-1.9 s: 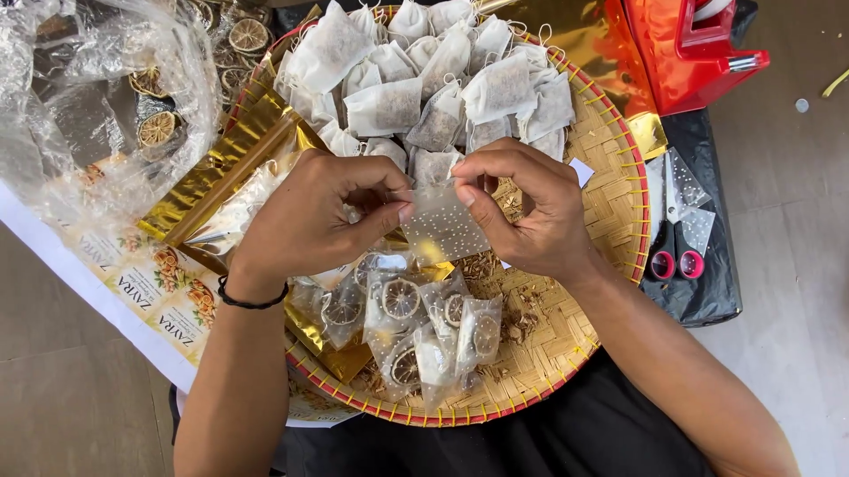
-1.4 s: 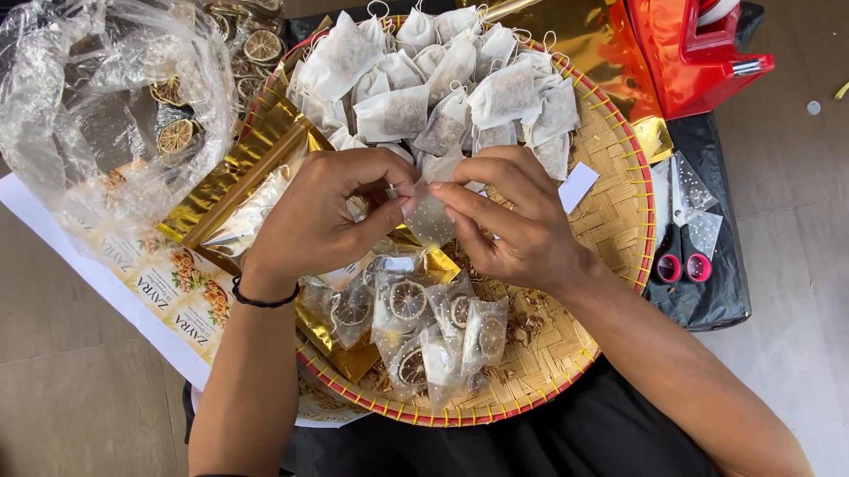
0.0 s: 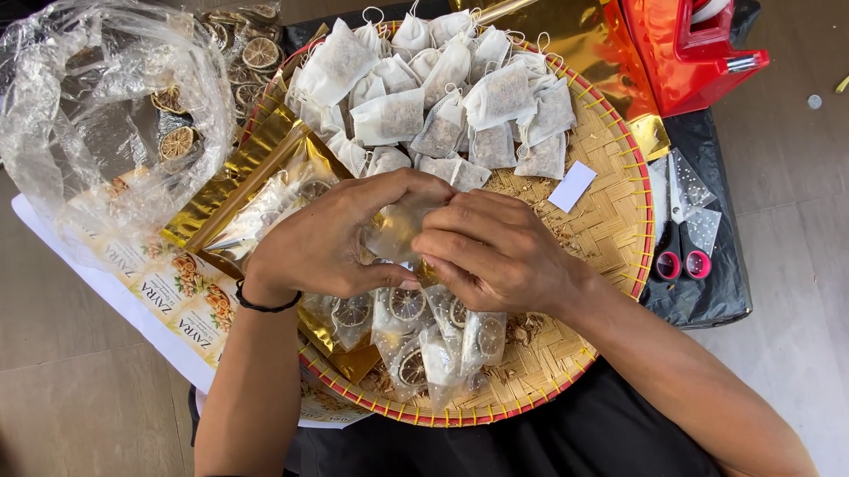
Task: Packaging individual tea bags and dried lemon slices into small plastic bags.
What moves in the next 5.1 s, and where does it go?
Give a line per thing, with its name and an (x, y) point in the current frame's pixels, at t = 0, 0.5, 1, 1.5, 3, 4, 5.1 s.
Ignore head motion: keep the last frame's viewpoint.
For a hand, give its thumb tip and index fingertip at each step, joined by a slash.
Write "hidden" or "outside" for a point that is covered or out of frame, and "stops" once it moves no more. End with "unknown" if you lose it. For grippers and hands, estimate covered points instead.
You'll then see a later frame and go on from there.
small dotted clear plastic bag: (398, 235) (413, 230) (418, 235) (416, 233) (380, 222) (393, 226) (418, 217)
white tea bag: (456, 174) (456, 174) (456, 174) (456, 174) (451, 190) (432, 217) (429, 223)
left hand: (408, 294)/(445, 195) (414, 287)/(443, 204) (411, 296)/(450, 195) (406, 279)/(452, 212) (417, 284)/(421, 221) (427, 302)/(426, 196) (415, 270)/(444, 208)
right hand: (431, 248)/(420, 246) (439, 253)/(432, 254) (441, 248)/(443, 257) (442, 251)/(409, 241) (468, 173)/(457, 157) (463, 232)/(470, 214) (460, 216)/(437, 203)

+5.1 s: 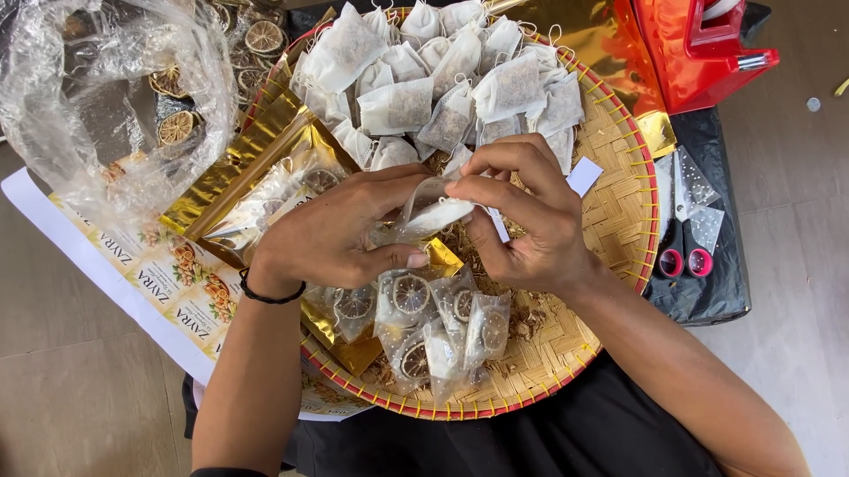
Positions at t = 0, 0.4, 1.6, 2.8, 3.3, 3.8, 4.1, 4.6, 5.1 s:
small dotted clear plastic bag: (427, 209) (430, 202) (427, 203) (432, 204) (453, 178) (450, 168) (442, 168) stops
white tea bag: (439, 216) (432, 207) (423, 212) (420, 224) (436, 194) (431, 184) (425, 185) stops
large crumpled clear plastic bag: (117, 106) (117, 106) (117, 106) (117, 106) (117, 106) (117, 106) (106, 92) (107, 95) (112, 96)
left hand: (422, 263)/(454, 200) (417, 251)/(456, 188) (415, 248)/(456, 191) (430, 249)/(456, 201) (434, 221)/(422, 187) (148, 109)/(162, 78) (203, 131)/(170, 91) (203, 136)/(175, 91) (206, 135)/(181, 96)
right hand: (470, 209)/(447, 195) (462, 202)/(462, 193) (458, 214)/(436, 199) (438, 231)/(430, 225) (442, 218)/(446, 202) (453, 198)/(451, 178) (452, 195)/(447, 183) stops

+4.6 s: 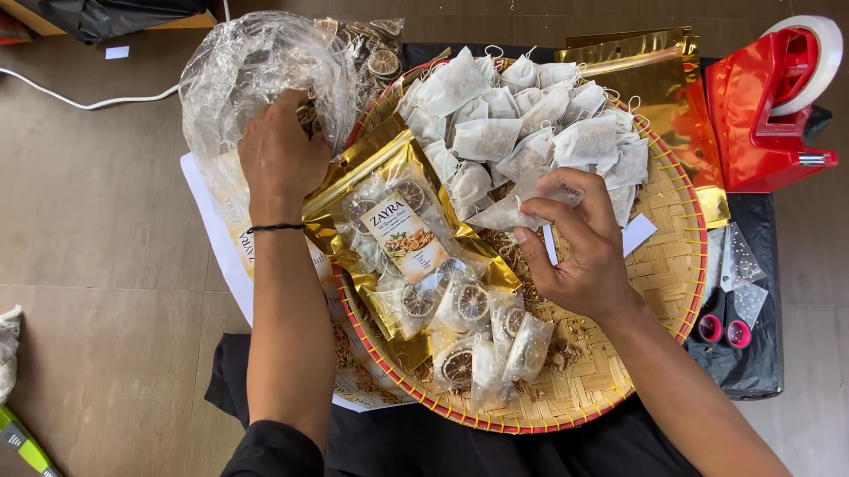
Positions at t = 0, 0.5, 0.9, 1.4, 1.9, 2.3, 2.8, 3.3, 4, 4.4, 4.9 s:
dried lemon slice: hidden hidden hidden hidden hidden hidden hidden (301, 86) (303, 85) (326, 80) (360, 97)
large crumpled clear plastic bag: (265, 95) (271, 97) (259, 90) (272, 91) (270, 90) (269, 89) (271, 93) (268, 96) (270, 99) (284, 97) (286, 102)
left hand: (316, 141)/(305, 102) (320, 141)/(310, 107) (305, 129)/(317, 107) (322, 130)/(320, 108) (326, 138)/(317, 102) (320, 137)/(323, 107) (316, 131)/(327, 117) (284, 97)/(291, 73) (288, 95)/(292, 84) (317, 95)/(315, 80) (355, 109)/(351, 73)

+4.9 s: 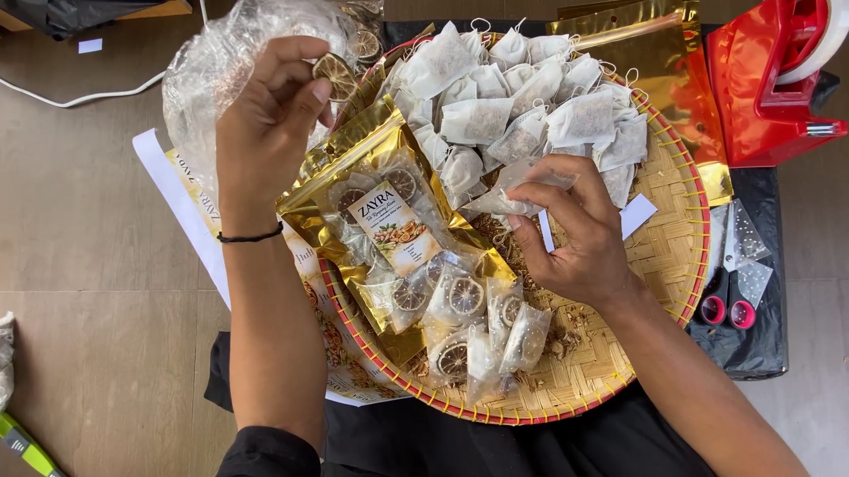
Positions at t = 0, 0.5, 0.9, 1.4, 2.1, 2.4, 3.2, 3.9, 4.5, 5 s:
white tea bag: (499, 200) (516, 196) (513, 200) (518, 202) (523, 206) (524, 210) hidden hidden hidden hidden
dried lemon slice: (334, 77) (441, 153) (484, 201) (488, 207) (490, 210) (492, 211) (500, 216) (506, 217) stops
left hand: (331, 91)/(322, 50) (425, 135)/(444, 149) (472, 211)/(486, 192) (469, 215)/(476, 208) (475, 218)/(477, 214) (478, 220)/(479, 216) (481, 228)/(485, 220) (484, 228)/(491, 225) (481, 233)/(490, 227) (481, 230)/(478, 233)
right hand: (517, 217)/(512, 196) (525, 213)/(518, 194) (518, 214)/(517, 195) (517, 215)/(515, 188) (515, 218)/(511, 196) (511, 227)/(504, 196) (514, 231)/(517, 214) (517, 229)/(516, 215) stops

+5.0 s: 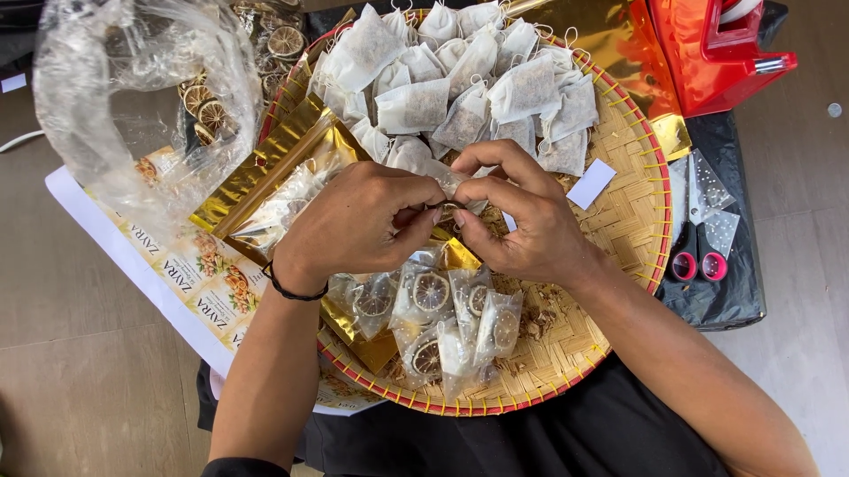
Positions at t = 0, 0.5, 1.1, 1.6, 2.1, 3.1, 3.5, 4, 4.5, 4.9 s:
small dotted clear plastic bag: (435, 172) (438, 175) (442, 178) (449, 184) (451, 188) (466, 188) (463, 192) (461, 193) (467, 190) (468, 188)
dried lemon slice: (448, 204) (449, 210) (445, 210) (445, 209) (446, 210) (478, 175) (470, 196) (473, 195) (458, 194) (455, 200)
left hand: (424, 219)/(421, 222) (426, 218)/(417, 226) (429, 218)/(429, 221) (427, 219)/(424, 218) (425, 216)/(422, 219) (428, 211)/(454, 200) (429, 217)/(445, 220) (429, 217)/(450, 216) (427, 221)/(445, 223) (425, 221)/(446, 223)
right hand: (461, 215)/(460, 203) (457, 220)/(459, 205) (454, 220)/(462, 208) (450, 224)/(464, 215) (448, 223)/(459, 214) (494, 190)/(495, 181) (489, 209)/(484, 194) (483, 201)/(479, 191) (482, 198)/(464, 200) (479, 215)/(460, 203)

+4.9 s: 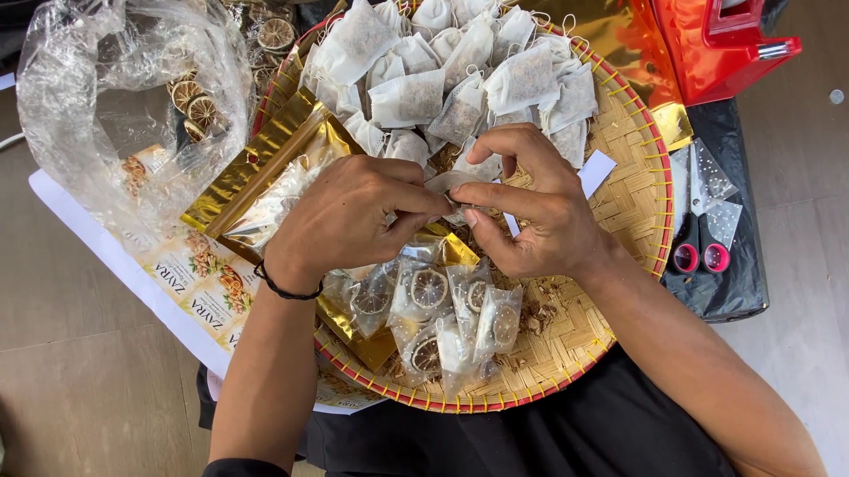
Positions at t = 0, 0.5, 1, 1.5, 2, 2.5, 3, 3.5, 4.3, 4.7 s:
small dotted clear plastic bag: (464, 183) (467, 184) (465, 186) (457, 188) (463, 187) (452, 197) (448, 200) (443, 205) (450, 186) (444, 191)
white tea bag: (458, 199) (460, 200) (458, 198) (457, 204) (460, 196) (452, 205) (447, 211) (442, 214) (450, 197) (447, 199)
left hand: (421, 218)/(442, 220) (423, 230)/(451, 218) (424, 229)/(445, 226) (421, 211)/(451, 202) (436, 209)/(457, 172) (436, 206)/(447, 183) (438, 209)/(453, 186) (433, 207)/(442, 196) (429, 186)/(441, 169) (429, 185)/(433, 110)
right hand: (476, 211)/(456, 199) (474, 218)/(449, 194) (471, 219)/(471, 216) (472, 208)/(459, 190) (478, 198)/(485, 169) (461, 223)/(461, 191) (460, 211)/(467, 206) (461, 208)/(465, 206) (480, 190)/(481, 144) (479, 187)/(472, 165)

